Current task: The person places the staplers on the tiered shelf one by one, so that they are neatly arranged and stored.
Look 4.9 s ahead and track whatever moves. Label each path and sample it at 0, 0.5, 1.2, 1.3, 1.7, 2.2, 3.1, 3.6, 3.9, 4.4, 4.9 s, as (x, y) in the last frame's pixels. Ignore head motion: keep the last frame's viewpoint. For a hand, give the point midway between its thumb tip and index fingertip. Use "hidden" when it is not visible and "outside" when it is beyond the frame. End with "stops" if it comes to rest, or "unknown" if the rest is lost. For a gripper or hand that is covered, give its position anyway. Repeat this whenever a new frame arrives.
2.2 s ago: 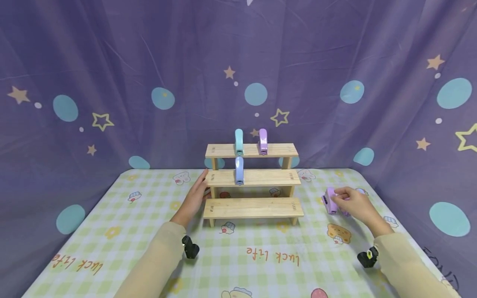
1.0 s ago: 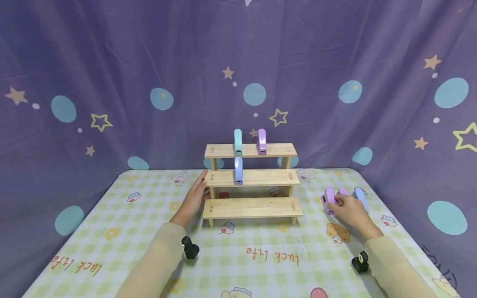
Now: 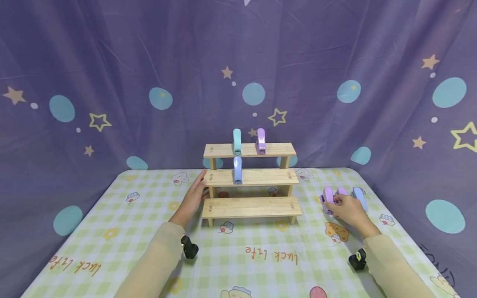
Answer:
purple stapler: (327, 199) (327, 199) (329, 192) (328, 190) (322, 182) (306, 176) (274, 173) (265, 172) stops
right hand: (323, 204) (323, 204) (325, 195) (325, 192) (320, 184) (303, 178) (271, 177) (262, 176) (259, 175) stops

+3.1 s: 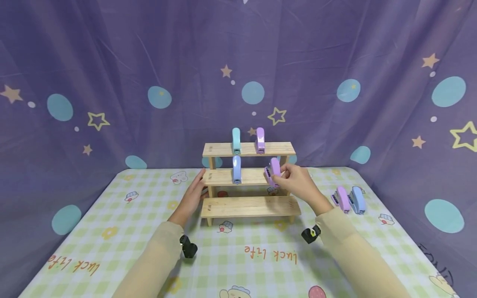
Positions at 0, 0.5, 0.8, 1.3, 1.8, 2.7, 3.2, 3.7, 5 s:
purple stapler: (273, 172) (264, 171) stops
right hand: (270, 176) (261, 176) (258, 175) (258, 174) (257, 174) (257, 172) (261, 171) (272, 171) (338, 187)

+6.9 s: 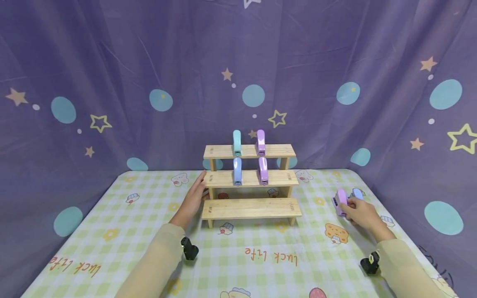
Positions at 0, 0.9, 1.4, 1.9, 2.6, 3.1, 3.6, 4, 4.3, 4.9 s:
purple stapler: (341, 203) (341, 202) (338, 199) (328, 193) (308, 195) (286, 199) (266, 203) (252, 203) (245, 203) (238, 203)
right hand: (337, 205) (337, 205) (334, 200) (325, 196) (304, 199) (284, 203) (263, 207) (249, 208) (241, 208) (234, 207)

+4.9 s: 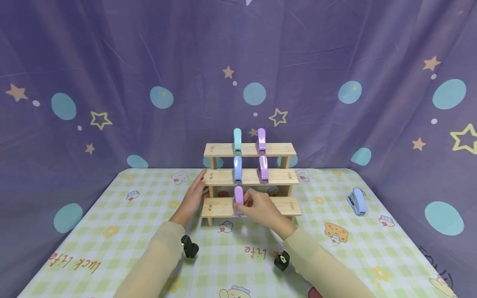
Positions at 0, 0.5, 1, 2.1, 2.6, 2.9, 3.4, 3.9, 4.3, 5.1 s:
right hand: (234, 206) (233, 206) (233, 205) (233, 205) (234, 204) (240, 203) (258, 201) (286, 195) (312, 190) (352, 192)

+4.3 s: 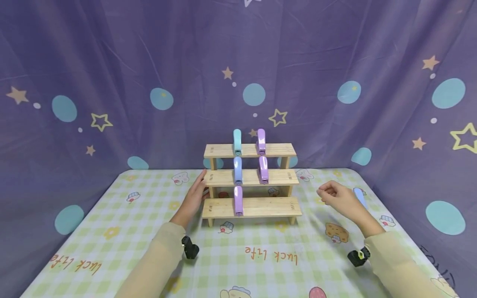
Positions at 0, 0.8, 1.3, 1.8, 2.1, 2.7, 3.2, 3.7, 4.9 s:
blue stapler: (359, 198) (359, 198) (357, 202) (357, 201) (357, 201) (357, 202) (359, 200) (351, 194) (312, 198)
right hand: (312, 190) (353, 192) (358, 198) (355, 202) (355, 201) (355, 201) (358, 198) (348, 193) (309, 200)

